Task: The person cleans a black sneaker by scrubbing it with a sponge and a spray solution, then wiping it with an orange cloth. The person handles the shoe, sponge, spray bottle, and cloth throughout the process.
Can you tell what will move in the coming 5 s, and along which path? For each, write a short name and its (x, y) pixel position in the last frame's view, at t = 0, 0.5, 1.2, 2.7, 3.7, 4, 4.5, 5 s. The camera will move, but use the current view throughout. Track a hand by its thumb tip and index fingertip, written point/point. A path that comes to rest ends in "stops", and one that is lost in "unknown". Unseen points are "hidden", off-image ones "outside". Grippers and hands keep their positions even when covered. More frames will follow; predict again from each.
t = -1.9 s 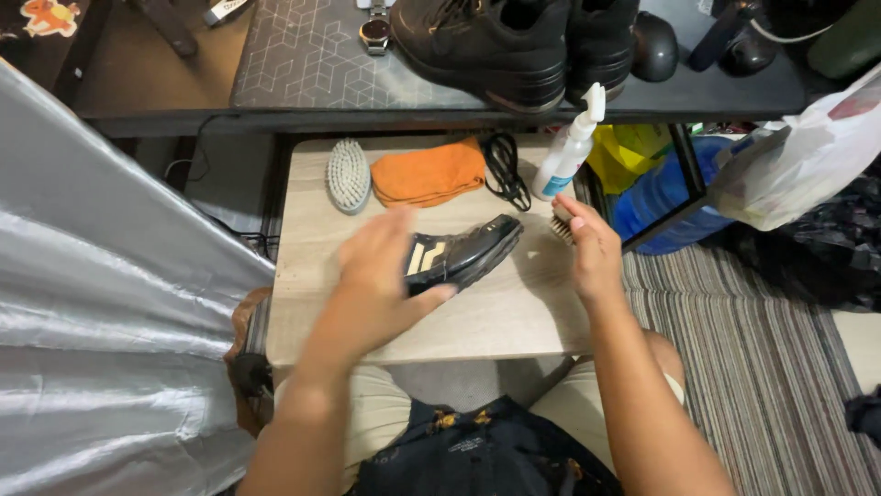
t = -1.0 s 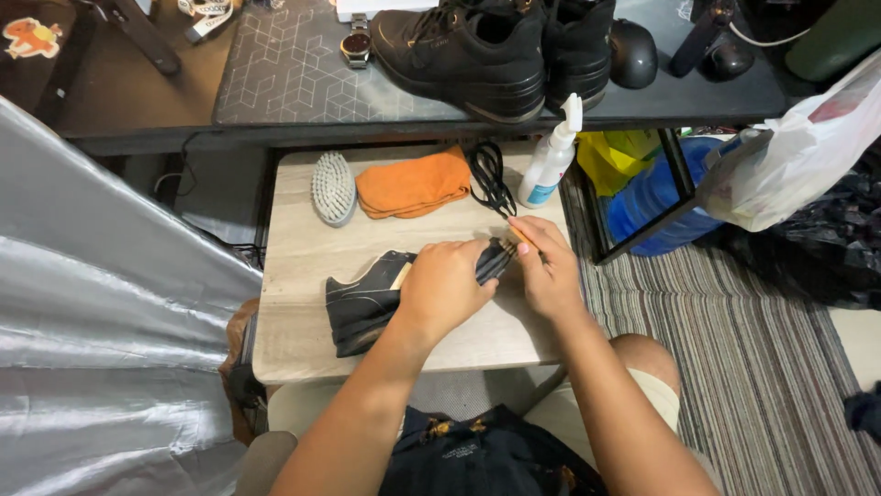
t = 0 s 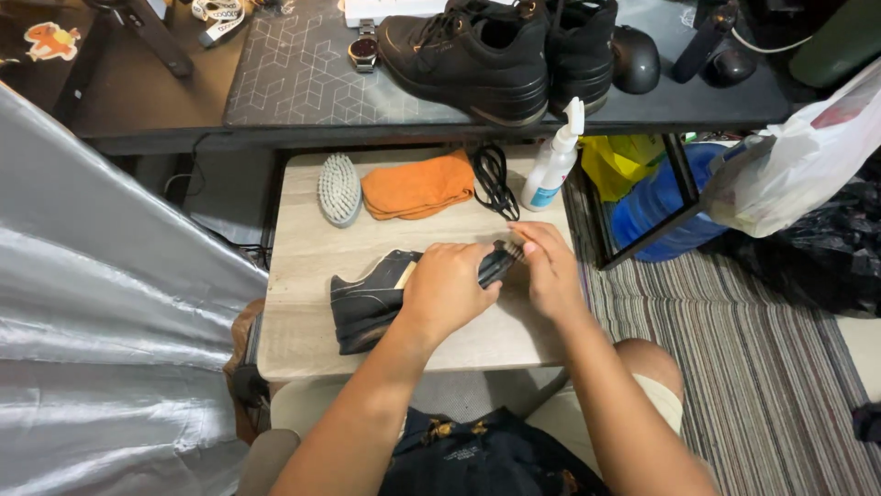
black sneaker with cream stripes: (409, 292) (408, 297) (414, 292) (454, 288) (443, 305) (455, 296) (449, 309) (449, 313)
wooden block scrub brush: (518, 245) (523, 247) (411, 326) (422, 356) (483, 335) (449, 378) (496, 325) (501, 329)
left hand: (497, 288)/(490, 257) (495, 295)/(487, 254) (381, 348)/(356, 291) (437, 350)/(382, 286) (457, 367)/(387, 284) (454, 356)/(399, 283) (455, 366)/(388, 285) (456, 365)/(390, 289)
right hand: (528, 245)/(514, 228) (523, 256)/(517, 232) (384, 356)/(382, 321) (408, 377)/(410, 325) (466, 362)/(459, 317) (428, 408)/(420, 354) (484, 338)/(479, 298) (488, 341)/(484, 304)

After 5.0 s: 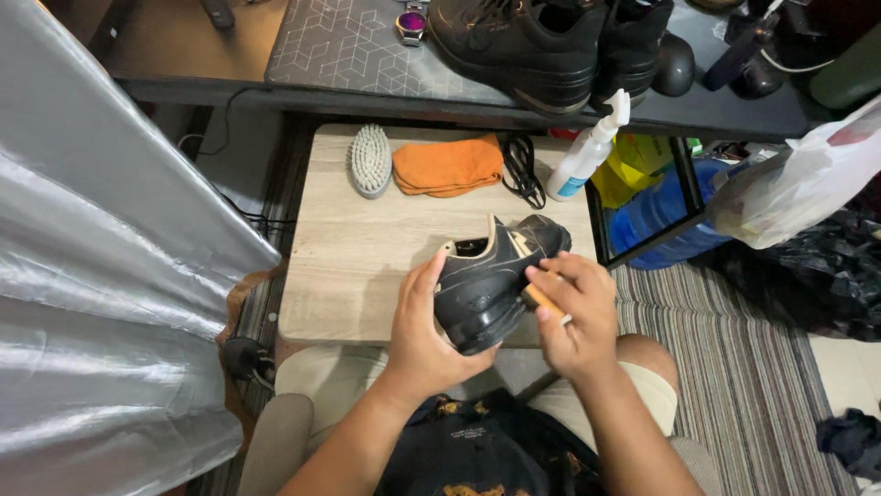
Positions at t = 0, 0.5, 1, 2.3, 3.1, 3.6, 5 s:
black sneaker with cream stripes: (496, 280) (495, 273) (505, 267) (500, 268) (489, 260) (484, 283) (473, 283)
wooden block scrub brush: (546, 299) (513, 333) (488, 343) (497, 346) (476, 328) (547, 265) (531, 276)
left hand: (494, 333)/(442, 249) (489, 331)/(434, 250) (486, 327)/(441, 252) (494, 348)/(439, 258) (475, 339)/(423, 256) (476, 341)/(431, 259) (456, 343)/(420, 260)
right hand: (533, 309)/(529, 274) (487, 371)/(482, 325) (450, 387)/(443, 339) (472, 387)/(466, 333) (451, 370)/(441, 318) (532, 284)/(533, 243) (520, 289)/(517, 253)

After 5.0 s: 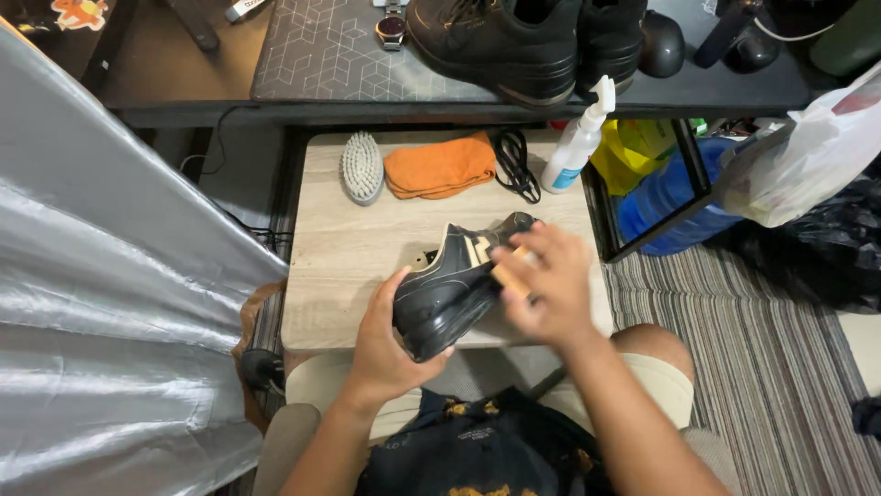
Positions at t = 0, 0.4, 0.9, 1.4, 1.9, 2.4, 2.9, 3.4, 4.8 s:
black sneaker with cream stripes: (458, 284) (445, 284) (442, 261) (445, 264) (444, 256) (444, 263) (448, 260) stops
wooden block scrub brush: (515, 273) (514, 273) (506, 267) (538, 250) (478, 277) (519, 262) (565, 235) (535, 246) (489, 279)
left hand: (446, 345)/(403, 266) (411, 345)/(383, 261) (436, 319)/(407, 220) (465, 300)/(462, 256) (453, 291)/(459, 260) (463, 297)/(463, 259) (462, 299)/(461, 261) (465, 302)/(463, 263) (451, 298)/(457, 268)
right hand: (505, 287)/(499, 251) (505, 282)/(497, 249) (499, 282)/(491, 245) (534, 252)/(527, 227) (456, 315)/(447, 275) (510, 272)/(511, 238) (563, 243)/(562, 219) (525, 255)/(534, 218) (455, 316)/(453, 273)

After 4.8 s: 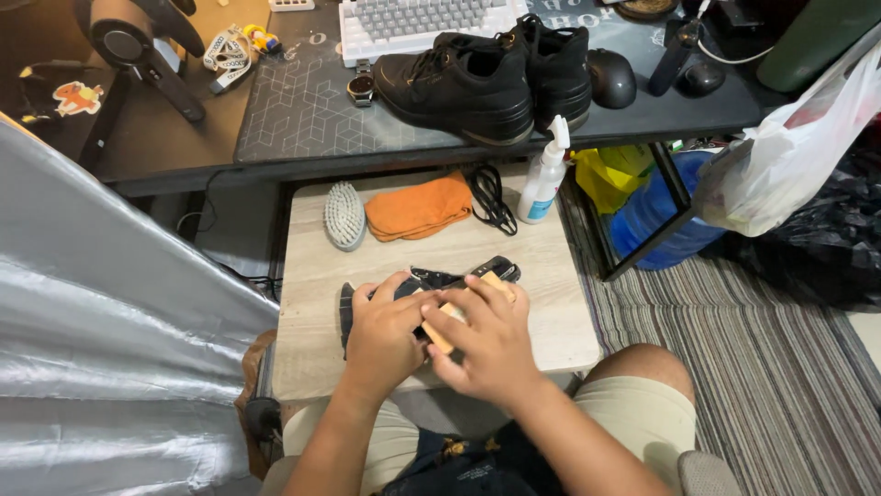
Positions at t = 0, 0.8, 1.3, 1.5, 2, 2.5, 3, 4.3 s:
wooden block scrub brush: (463, 311) (497, 291) (490, 301) (515, 278) (491, 298) (471, 312) (481, 301) (511, 282)
right hand: (433, 350)/(428, 309) (492, 302)/(487, 272) (484, 318)/(478, 282) (512, 284)/(505, 258) (484, 316)/(478, 281) (463, 333)/(453, 294) (476, 318)/(469, 285) (512, 290)/(503, 269)

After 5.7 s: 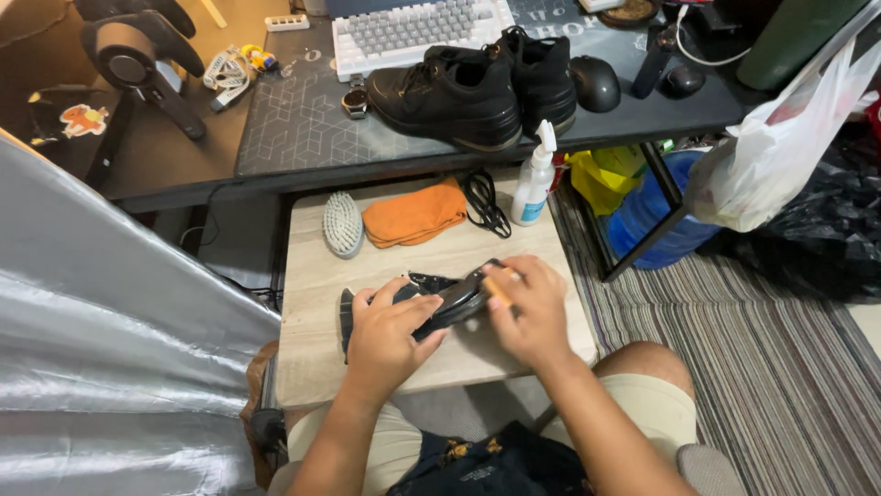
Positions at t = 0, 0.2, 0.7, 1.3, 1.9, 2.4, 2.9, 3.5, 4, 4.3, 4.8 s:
black sneaker with cream stripes: (424, 302) (426, 301) (427, 300) (425, 300) (412, 309) (409, 315) (407, 315) (401, 312) stops
wooden block scrub brush: (498, 288) (474, 313) (525, 271) (539, 292) hidden hidden (536, 283) stops
orange cloth: (414, 215) (414, 215) (414, 215) (414, 215) (414, 215) (414, 215) (414, 215) (401, 217) (484, 251) (466, 252) (471, 272)
left hand: (444, 337)/(438, 302) (440, 335)/(436, 301) (442, 336)/(436, 303) (397, 357)/(346, 276) (372, 360)/(330, 285) (369, 368)/(324, 296) (369, 371)/(324, 299) (370, 372)/(321, 304) (370, 370)/(333, 311) stops
right hand: (493, 300)/(490, 270) (448, 353)/(440, 315) (519, 279)/(523, 255) (525, 309)/(544, 273) (512, 299)/(492, 264) (511, 303)/(489, 278) (459, 232)/(446, 217) (430, 223)/(418, 216) (511, 261)/(498, 240) (490, 283)/(468, 257) (513, 281)/(489, 260)

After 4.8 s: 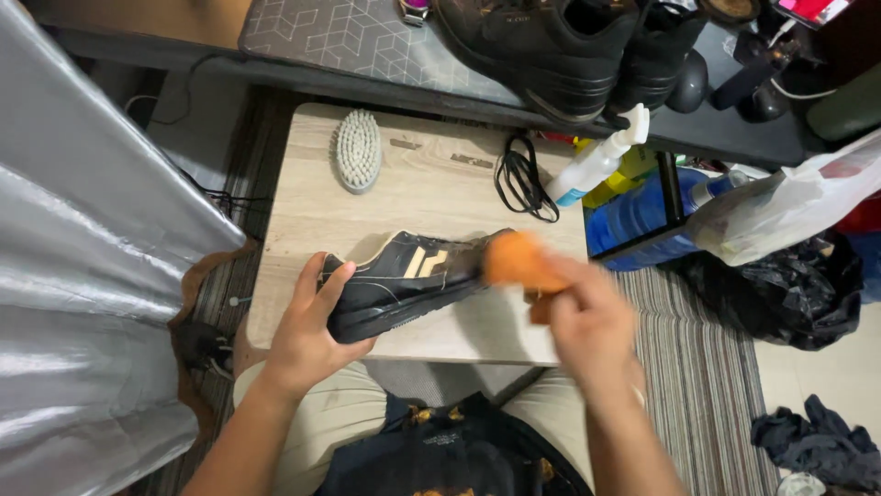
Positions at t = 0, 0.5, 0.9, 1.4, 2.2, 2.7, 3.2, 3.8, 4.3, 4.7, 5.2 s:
black sneaker with cream stripes: (420, 280) (424, 279) (422, 275) (420, 277) (423, 275) (424, 273) (425, 273) (425, 272) (433, 264) (412, 271) (412, 273)
orange cloth: (523, 267) (511, 252) (422, 309) (518, 243) (526, 249) (530, 251) (575, 259) (498, 260) (544, 265) (516, 242) (512, 257)
left hand: (371, 337)/(351, 262) (375, 339)/(355, 262) (374, 339)/(354, 260) (376, 336)/(353, 260) (381, 334)/(356, 258) (378, 334)/(354, 256) (378, 334)/(356, 255) (378, 333)/(356, 254) (431, 319)/(416, 233) (494, 279)/(493, 236) (489, 284)/(492, 240)
right hand: (563, 290)/(546, 260) (517, 301)/(508, 266) (451, 358)/(425, 327) (532, 278)/(520, 245) (533, 279)/(523, 245) (534, 269)/(548, 225) (608, 235)/(590, 216) (492, 304)/(491, 270) (561, 258)/(552, 227) (523, 266)/(517, 243) (523, 268)/(513, 249)

